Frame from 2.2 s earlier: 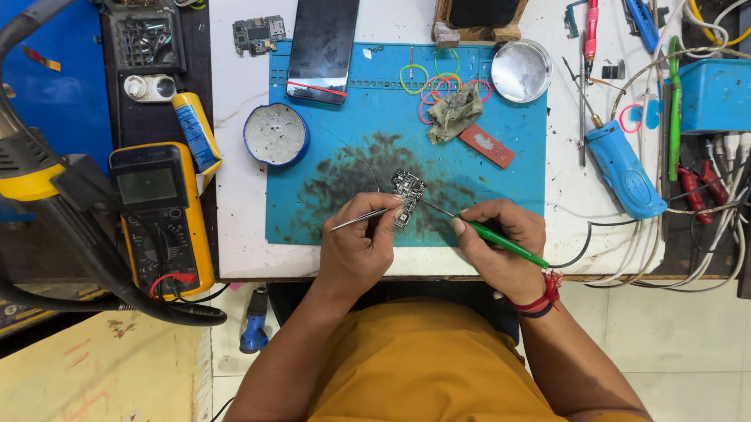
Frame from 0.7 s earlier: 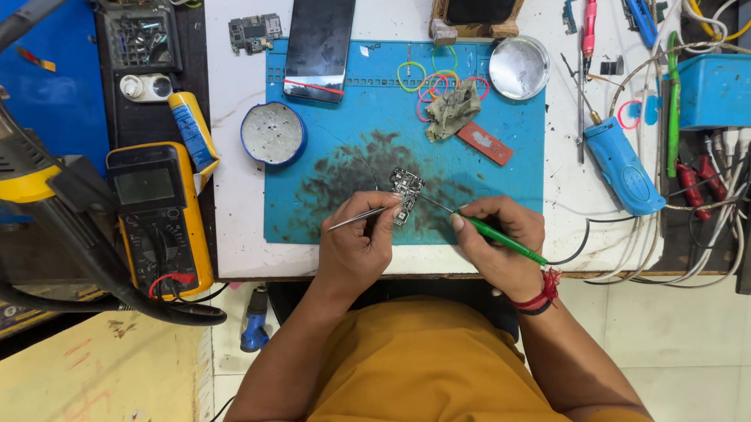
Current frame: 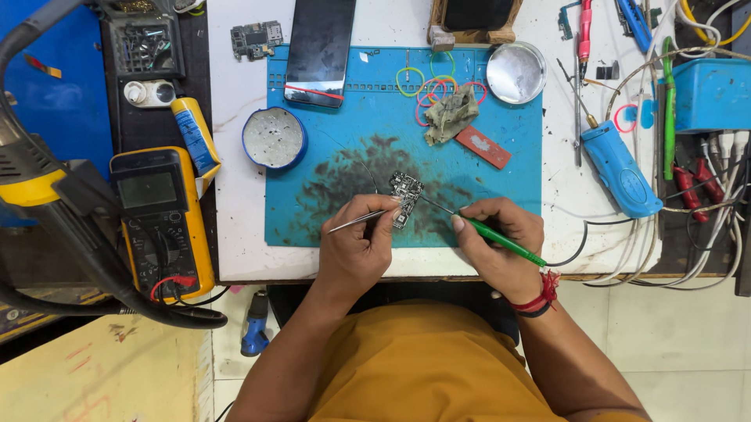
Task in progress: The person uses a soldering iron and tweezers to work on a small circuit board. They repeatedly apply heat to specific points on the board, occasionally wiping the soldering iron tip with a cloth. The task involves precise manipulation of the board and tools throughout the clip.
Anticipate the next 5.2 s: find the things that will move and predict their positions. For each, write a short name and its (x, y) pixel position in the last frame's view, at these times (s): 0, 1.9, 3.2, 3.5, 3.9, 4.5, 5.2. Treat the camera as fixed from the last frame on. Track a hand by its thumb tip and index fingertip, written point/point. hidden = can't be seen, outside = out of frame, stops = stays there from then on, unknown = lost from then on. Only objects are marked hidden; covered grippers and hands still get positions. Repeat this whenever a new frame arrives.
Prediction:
green soldering iron: (494, 237) hidden outside outside hidden hidden hidden
metal tweezers: (361, 219) (343, 217) (359, 138) stops
green toothbrush: (669, 110) (669, 110) (654, 96) (651, 96) (708, 169) (438, 211) (434, 198)
left hand: (395, 209)/(391, 203) (369, 213)/(371, 207) (402, 225)/(399, 171) (396, 238)/(398, 174) (407, 235)/(408, 166) (420, 234)/(411, 163) (424, 230)/(417, 162)
right hand: (459, 220)/(467, 215) outside (645, 135)/(666, 137) (633, 145)/(662, 140) (730, 216)/(740, 200) (466, 276)/(456, 229) (455, 271)/(448, 227)

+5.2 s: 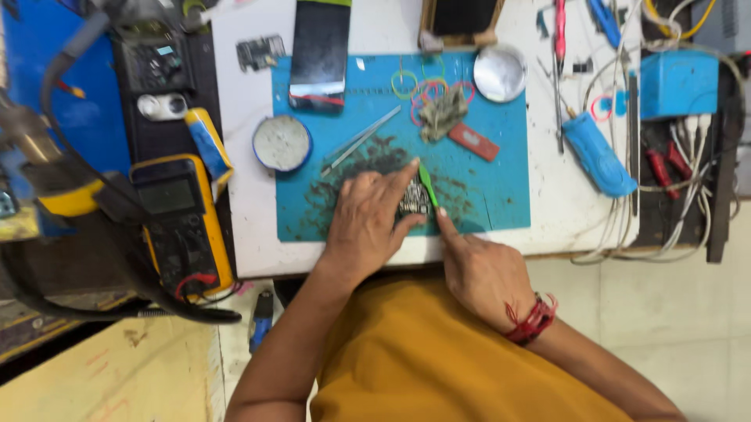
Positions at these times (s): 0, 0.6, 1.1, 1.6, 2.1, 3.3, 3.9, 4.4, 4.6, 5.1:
green toothbrush: (431, 191) (478, 151) (546, 127) stops
dirty grey cloth: (442, 114) (442, 114) (435, 114) (429, 174) (428, 177) (427, 185) (426, 185) (427, 186) (425, 187) (423, 181)
left hand: (424, 221)/(414, 158) (422, 220)/(407, 162) (419, 223)/(405, 165) (418, 225)/(409, 168) stops
right hand: (453, 258)/(445, 217) (484, 206)/(486, 175) (450, 114)/(452, 106) (427, 219)/(415, 198) (420, 221)/(415, 204) (430, 212)/(427, 195) (426, 227)/(421, 193) (427, 222)/(419, 196) (432, 225)/(422, 202) (437, 213)/(421, 194)

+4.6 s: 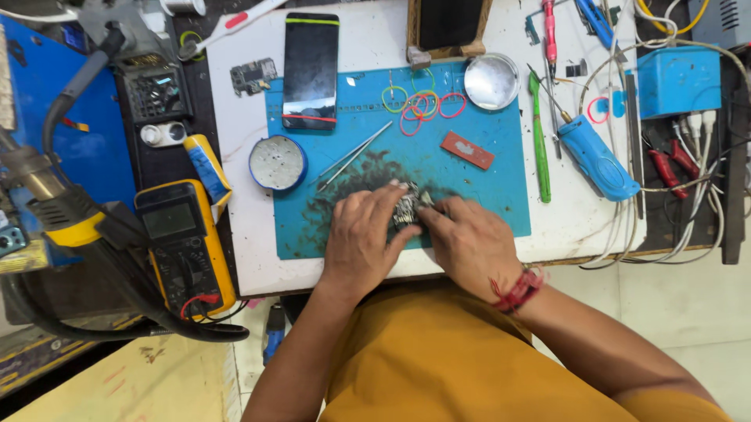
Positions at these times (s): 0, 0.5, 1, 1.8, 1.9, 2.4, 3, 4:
metal tweezers: (354, 155) (354, 155) (354, 155) (354, 155) (354, 155) (354, 155) (362, 144) (494, 212)
dirty grey cloth: (424, 198) (421, 192) (417, 190) (420, 184) (418, 189) (448, 149) stops
left hand: (416, 232)/(402, 185) (415, 229)/(403, 185) (407, 228)/(408, 179) (405, 229)/(406, 176) (404, 229)/(404, 176) (403, 230)/(394, 182) (341, 165)/(336, 168) (410, 223)/(399, 196)
right hand: (434, 235)/(422, 212) (438, 223)/(420, 204) (446, 222)/(424, 208) (446, 216)/(425, 200) (442, 220)/(422, 204) (470, 177)/(467, 147) (441, 241)/(454, 213) (467, 208)/(469, 191)

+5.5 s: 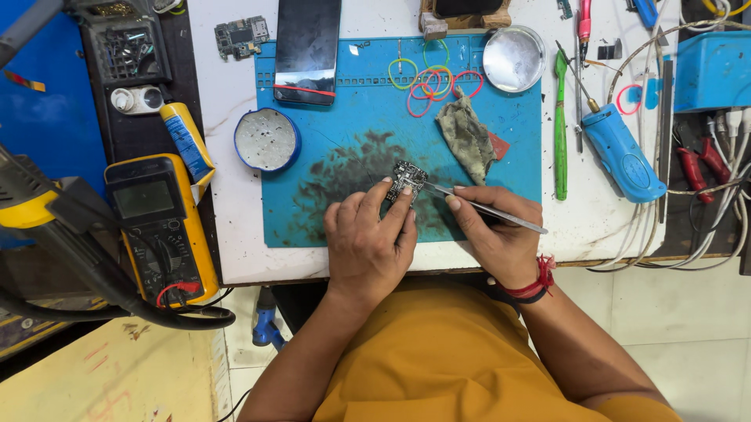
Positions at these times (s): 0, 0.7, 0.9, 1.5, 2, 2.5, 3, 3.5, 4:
metal tweezers: (487, 209) (491, 196) (482, 196) (482, 218) (472, 229) (494, 208) (490, 194) (481, 197) (481, 200)
small circuit board: (406, 183) (403, 199) (403, 199) (403, 199) (403, 199) (403, 199) (403, 199) (400, 193) (398, 191)
round blue tin of paste: (266, 140) (266, 140) (265, 134) (319, 177) (401, 219) (386, 207) (294, 152) stops
left hand: (410, 217)/(407, 191) (312, 155)/(225, 128) (297, 149)/(234, 127) (354, 184)/(287, 148) (424, 231)/(375, 192) (411, 217)/(358, 176) (377, 192)/(340, 154) (414, 213)/(399, 180) (415, 211)/(399, 179)
right hand: (455, 200)/(460, 189) (459, 196)/(468, 174) (458, 194)/(462, 173) (454, 208)/(460, 193) (436, 214)/(443, 204) (470, 208)/(472, 194) (463, 196)/(462, 181) (454, 199)/(453, 186) (454, 200)/(453, 186)

